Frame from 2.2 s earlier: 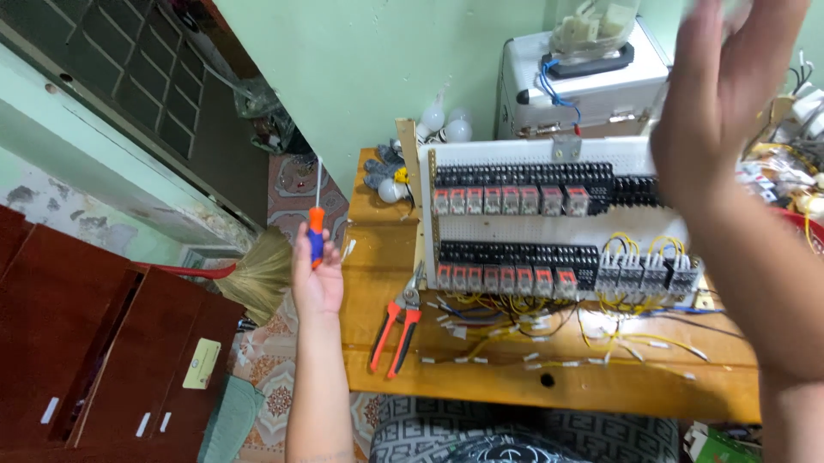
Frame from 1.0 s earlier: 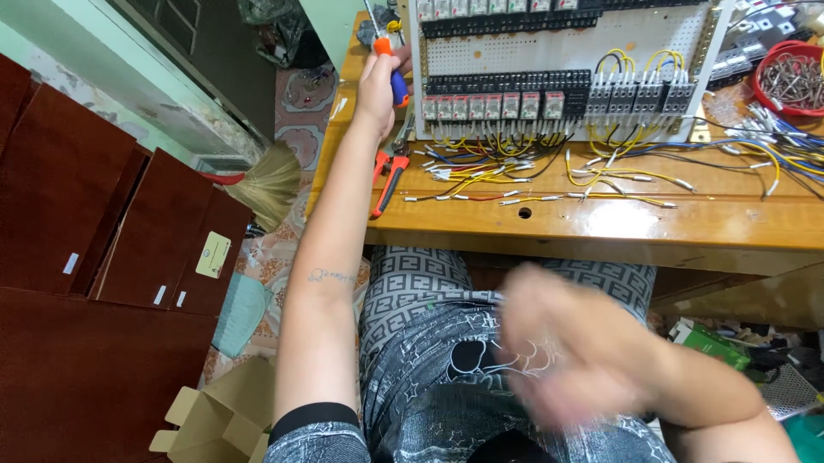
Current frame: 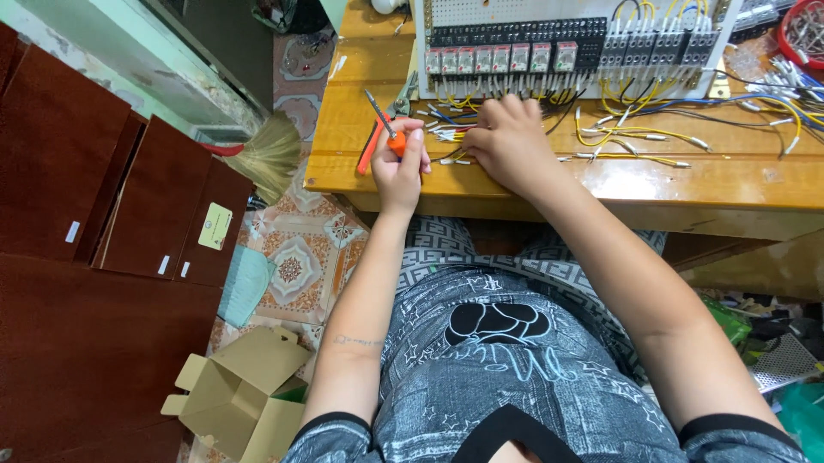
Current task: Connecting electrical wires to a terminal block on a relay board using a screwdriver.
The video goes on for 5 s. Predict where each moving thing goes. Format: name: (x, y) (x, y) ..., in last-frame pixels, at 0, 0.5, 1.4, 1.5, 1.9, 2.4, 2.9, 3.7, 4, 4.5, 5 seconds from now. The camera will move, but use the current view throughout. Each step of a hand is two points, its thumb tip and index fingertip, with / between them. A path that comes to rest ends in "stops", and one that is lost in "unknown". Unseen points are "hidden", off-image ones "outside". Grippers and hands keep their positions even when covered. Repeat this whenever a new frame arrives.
orange and blue screwdriver: (397, 139) (386, 143) (422, 194) (431, 198) (434, 200) (414, 183) (423, 171) (402, 152) (403, 151) (405, 151) (399, 136)
short yellow wire with white ends: (457, 153) (425, 120) (473, 195) (477, 198) (485, 200) (457, 175) (473, 178) (490, 170) stops
longer yellow wire with white ends: hidden hidden hidden hidden hidden hidden hidden hidden hidden (467, 131) (438, 112)
left hand: (418, 132)/(421, 125) (418, 129)/(415, 115) (453, 192)/(462, 195) (466, 200)/(474, 198) (465, 192)/(479, 193) (437, 167)/(446, 164) (451, 160)/(458, 157) (429, 150)/(435, 139) (428, 149)/(436, 139) (430, 149)/(437, 139) (429, 117)/(437, 114)
right hand: (470, 153)/(471, 146) (439, 120)/(435, 115) (491, 170)/(480, 166) (491, 185)/(482, 182) (506, 178)/(500, 171) (508, 168)/(515, 148) (490, 178)/(487, 172) (491, 133)/(492, 128) (490, 119)/(493, 126) (478, 123)/(479, 122) (445, 108)/(449, 110)

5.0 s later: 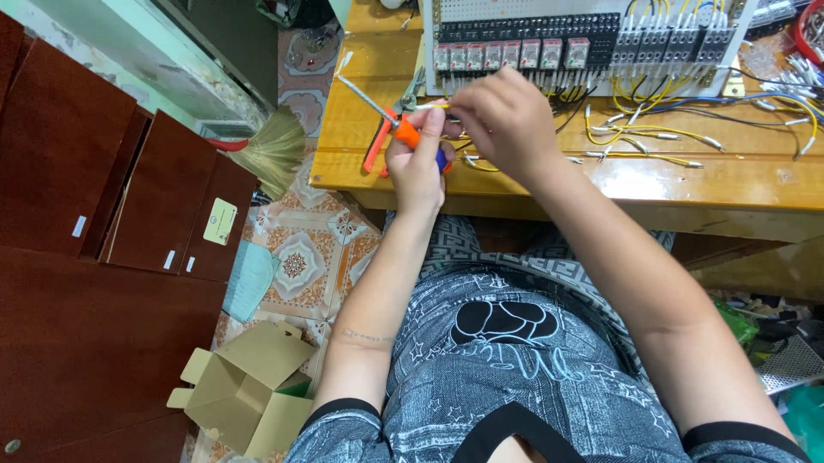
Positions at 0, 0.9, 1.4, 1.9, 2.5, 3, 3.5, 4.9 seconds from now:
orange and blue screwdriver: (404, 131) (415, 150) (449, 139) (491, 121) hidden hidden (548, 77) (546, 83)
longer yellow wire with white ends: (444, 107) (486, 136) (503, 136) (518, 121) (523, 128) hidden hidden hidden
left hand: (435, 112)/(444, 109) (432, 132)/(444, 131) (474, 127)/(482, 127) (484, 133)/(491, 119) (512, 91)/(513, 92) (546, 90)/(555, 94) (558, 116)/(588, 64) (560, 100)/(534, 66)
right hand: (452, 103)/(456, 105) (548, 143)/(572, 125) (522, 114)/(539, 89) (542, 87)/(541, 83) (541, 86)/(540, 83) (539, 88)/(542, 92) (540, 89)/(548, 95) (548, 100)/(562, 90)

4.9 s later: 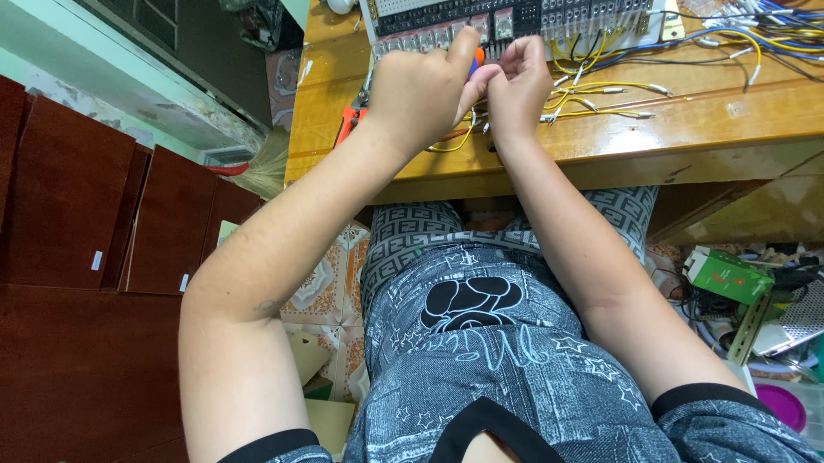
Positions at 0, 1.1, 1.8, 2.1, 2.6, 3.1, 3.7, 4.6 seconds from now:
orange and blue screwdriver: (478, 58) (478, 47) (408, 51) (366, 54) (308, 100) (370, 84) hidden hidden
longer yellow wire with white ends: hidden hidden hidden (466, 102) (428, 88) hidden hidden hidden
left hand: (494, 72)/(463, 44) (491, 58)/(504, 30) (480, 60)/(487, 32) (354, 69)/(359, 49) (289, 114)/(295, 107) (370, 100)/(366, 90) (392, 94)/(408, 50) (396, 102)/(404, 58)
right hand: (497, 76)/(505, 64) (491, 45)/(502, 59) (489, 58)/(496, 55) (489, 94)/(480, 76) (431, 77)/(428, 78) (438, 75)/(440, 83) (447, 79)/(440, 83) (446, 78)/(438, 81)

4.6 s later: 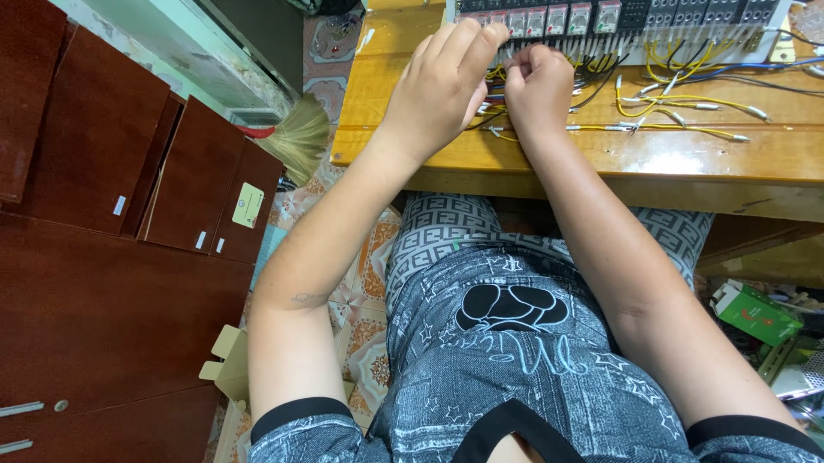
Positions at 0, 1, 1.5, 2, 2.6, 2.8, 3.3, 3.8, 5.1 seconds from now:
orange and blue screwdriver: hidden (484, 48) hidden hidden (513, 56) (490, 46) (500, 52) hidden (441, 94)
left hand: (475, 85)/(500, 37) (487, 66)/outside (507, 60)/(502, 19) (503, 76)/(523, 20) (497, 69)/(530, 6) (506, 53)/(491, 4) (514, 63)/outside (511, 54)/outside (412, 112)/(423, 99)

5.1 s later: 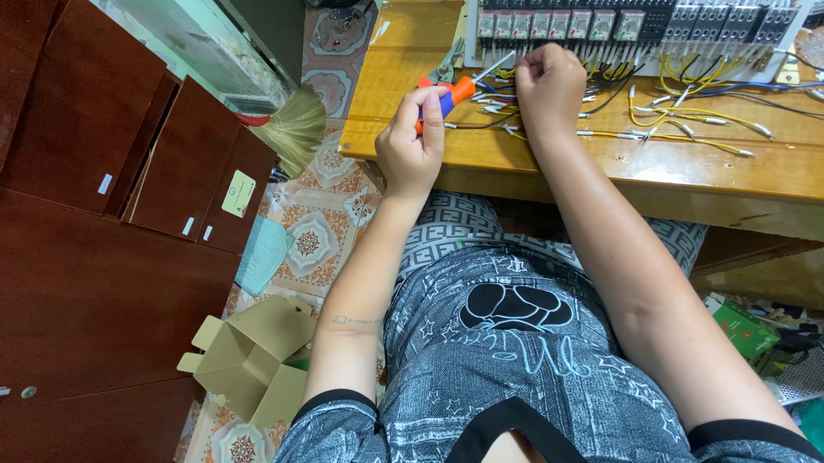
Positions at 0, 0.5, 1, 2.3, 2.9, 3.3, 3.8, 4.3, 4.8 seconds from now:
orange and blue screwdriver: (462, 89) (489, 70) (502, 57) hidden (525, 121) (519, 221) (512, 344) (525, 286) (464, 210)
short yellow wire with white ends: (519, 136) (519, 136) (519, 136) (519, 136) (519, 136) (519, 136) (519, 136) (519, 136) (538, 138)
left hand: (432, 104)/(442, 93) (479, 82)/(477, 73) (497, 67)/(493, 62) (511, 73)/(541, 21) (507, 142)/(502, 118) (588, 436)/(613, 433) (473, 403)/(479, 381) (502, 292)/(487, 275) (481, 228)/(484, 217)
right hand: (524, 61)/(524, 73) (528, 71)/(524, 63) (530, 69)/(524, 67) (531, 71)/(527, 70) (534, 77)/(528, 73) (552, 83)/(546, 83) (579, 123)/(575, 117) (550, 146)/(551, 135) (553, 149)/(553, 155)

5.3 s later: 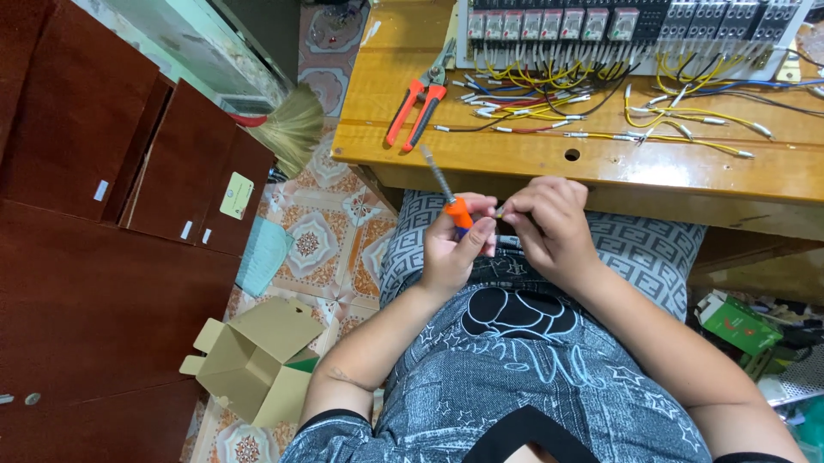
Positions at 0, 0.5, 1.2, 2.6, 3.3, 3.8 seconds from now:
orange and blue screwdriver: (456, 210) (463, 223) (435, 210) (440, 88) (472, 65) (498, 47)
short yellow wire with white ends: (500, 212) (502, 237) (478, 227) (490, 82) (490, 101) (490, 114)
left hand: (491, 220)/(494, 203) (497, 239)/(493, 234) (466, 213)/(469, 212) (439, 107)/(432, 84) (512, 55)/(519, 32) (490, 62)/(487, 65)
right hand: (507, 213)/(507, 214) (505, 238)/(500, 244) (500, 235)/(494, 225) (510, 62)/(516, 51) (511, 66)/(514, 55) (510, 66)/(511, 63)

